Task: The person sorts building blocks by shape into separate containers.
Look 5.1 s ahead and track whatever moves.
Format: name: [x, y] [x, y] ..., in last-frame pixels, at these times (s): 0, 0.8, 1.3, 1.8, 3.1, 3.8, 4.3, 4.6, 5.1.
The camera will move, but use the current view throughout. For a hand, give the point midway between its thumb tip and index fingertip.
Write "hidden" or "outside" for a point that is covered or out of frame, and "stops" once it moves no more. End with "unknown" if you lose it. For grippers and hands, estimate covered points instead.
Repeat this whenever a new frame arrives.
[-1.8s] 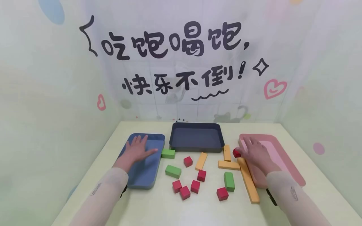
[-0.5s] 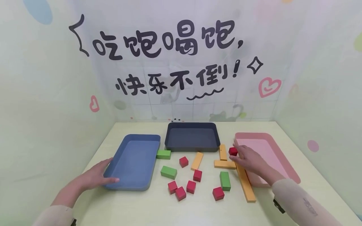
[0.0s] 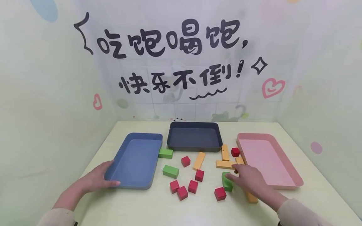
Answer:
green rectangular block: [227, 181] [225, 175] [221, 170] [200, 154] [135, 163] [134, 171] stops
right hand: [224, 172] [221, 175] [219, 170] [196, 154] [131, 162] [140, 155] [162, 151] [167, 158] [169, 166]

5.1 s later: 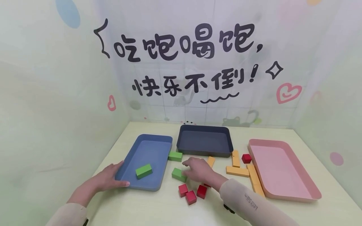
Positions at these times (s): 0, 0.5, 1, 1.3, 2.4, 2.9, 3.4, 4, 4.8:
green rectangular block: [180, 175] [180, 175] [180, 175] [180, 175] [181, 166] [178, 158] [173, 156] [160, 161] [148, 176]
right hand: [178, 168] [177, 174] [178, 175] [178, 174] [178, 164] [175, 158] [169, 155] [157, 159] [145, 172]

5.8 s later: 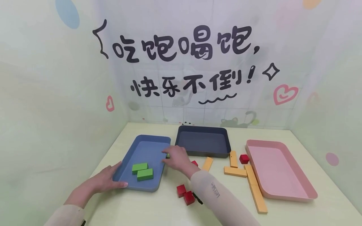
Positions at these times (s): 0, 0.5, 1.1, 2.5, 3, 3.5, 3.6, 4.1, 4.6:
green rectangular block: [169, 156] [173, 157] [173, 157] [175, 153] [167, 151] [157, 153] [157, 154] [154, 159] [158, 159]
right hand: [157, 156] [173, 153] [172, 157] [173, 154] [166, 151] [156, 154] [156, 155] [152, 154] [157, 150]

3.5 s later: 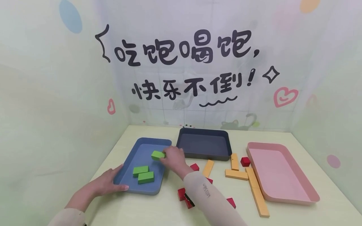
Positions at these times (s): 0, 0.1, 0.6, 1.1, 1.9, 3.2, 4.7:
right hand: [158, 157] [157, 158] [153, 157] [158, 153] [181, 150] [209, 163] [203, 163]

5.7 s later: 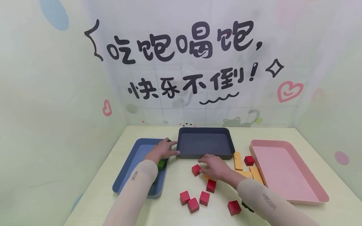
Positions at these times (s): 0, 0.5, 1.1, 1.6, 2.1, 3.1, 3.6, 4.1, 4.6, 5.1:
red cube: [196, 170] [196, 170] [195, 171] [194, 160] [198, 143] [189, 145] [188, 149] stops
right hand: [194, 167] [192, 168] [190, 171] [188, 161] [192, 144] [183, 145] [184, 145] [195, 147] [215, 169] [231, 202]

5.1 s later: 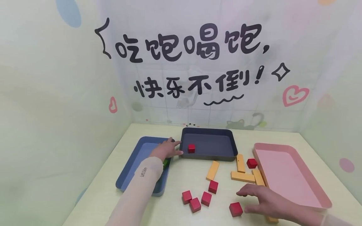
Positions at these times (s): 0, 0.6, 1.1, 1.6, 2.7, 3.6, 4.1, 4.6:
red cube: [236, 209] [236, 209] [236, 210] [234, 208] [227, 177] [218, 155] [213, 146] [207, 145]
right hand: [234, 202] [231, 208] [229, 210] [227, 209] [221, 177] [212, 155] [207, 146] [202, 144]

